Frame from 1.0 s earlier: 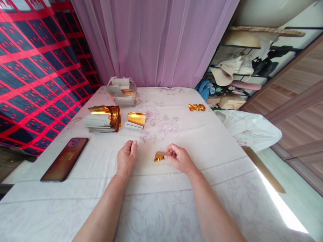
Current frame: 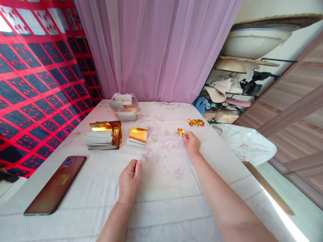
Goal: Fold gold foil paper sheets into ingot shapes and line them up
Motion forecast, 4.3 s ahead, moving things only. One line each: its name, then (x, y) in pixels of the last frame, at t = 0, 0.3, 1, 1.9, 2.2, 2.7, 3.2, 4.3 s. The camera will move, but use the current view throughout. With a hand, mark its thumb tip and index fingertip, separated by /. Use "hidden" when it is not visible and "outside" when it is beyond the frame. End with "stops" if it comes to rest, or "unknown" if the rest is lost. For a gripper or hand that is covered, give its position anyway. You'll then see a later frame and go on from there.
folded gold foil ingot: (181, 132) (183, 126) (180, 126) (188, 121) stops
left hand: (140, 161)/(139, 171) (140, 162)/(139, 172) (143, 156)/(143, 158) (140, 152)/(140, 153) (140, 152)/(140, 153) (140, 152)/(140, 154) (140, 152)/(140, 154) (126, 146)/(122, 140)
right hand: (185, 136)/(184, 136) (186, 129)/(186, 130) (183, 131)/(182, 130) (183, 127)/(188, 126) (183, 127)/(187, 125) (183, 127)/(188, 126) (183, 127)/(188, 125) (143, 136)/(140, 130)

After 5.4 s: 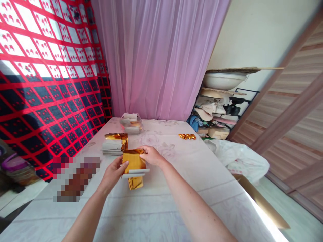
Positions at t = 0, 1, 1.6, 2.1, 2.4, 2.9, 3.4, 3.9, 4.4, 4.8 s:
white-backed gold foil sheet: hidden (160, 170) (169, 173) (164, 175) (162, 175) (166, 170) (167, 175) (163, 178) (165, 177) (165, 181)
left hand: (129, 160)/(129, 156) (138, 169)/(140, 163) (156, 180)/(158, 178) (151, 180)/(148, 178) (151, 176)/(148, 176) (154, 160)/(152, 155) (163, 179)/(165, 174) (163, 195)/(166, 182) (161, 184)/(161, 173) (161, 186)/(162, 175)
right hand: (141, 157)/(134, 150) (170, 167)/(166, 167) (177, 173)/(173, 164) (178, 175)/(172, 172) (177, 178)/(174, 181) (176, 179)/(173, 172) (176, 180)/(172, 180) (173, 194)/(168, 186) (174, 179)/(172, 183) (172, 180)/(171, 185)

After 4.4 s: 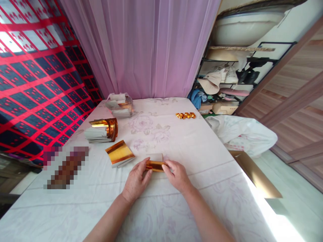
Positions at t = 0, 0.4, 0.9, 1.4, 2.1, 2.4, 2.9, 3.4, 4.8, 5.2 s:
left hand: (150, 170)/(150, 159) (149, 172)/(151, 162) (158, 184)/(160, 169) stops
right hand: (164, 165)/(162, 168) (162, 165)/(162, 169) (162, 164)/(161, 162) (164, 163)/(160, 160) stops

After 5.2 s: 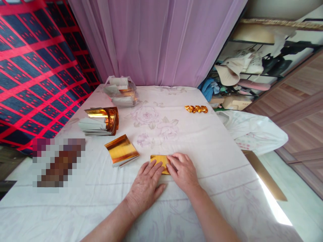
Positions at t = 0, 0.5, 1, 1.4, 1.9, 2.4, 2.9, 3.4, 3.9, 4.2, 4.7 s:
white-backed gold foil sheet: (160, 164) (161, 164) (161, 163) (161, 163) (158, 165) (157, 166) (158, 166) (160, 166) (157, 175) stops
left hand: (164, 183)/(165, 168) (164, 183)/(164, 169) (164, 183)/(164, 169) (164, 183)/(165, 169) (160, 185)/(161, 172) (160, 185)/(161, 172) (159, 185)/(161, 171) (154, 167)/(151, 153) (153, 168)/(150, 168) stops
right hand: (169, 163)/(166, 157) (174, 159)/(170, 158) (167, 157)/(167, 156) (166, 156)/(166, 158) (163, 158)/(161, 160) (164, 158)/(162, 161) (164, 158)/(162, 161) (171, 164)/(168, 167) (166, 168)/(165, 171) (167, 168)/(167, 170) (168, 167)/(168, 170)

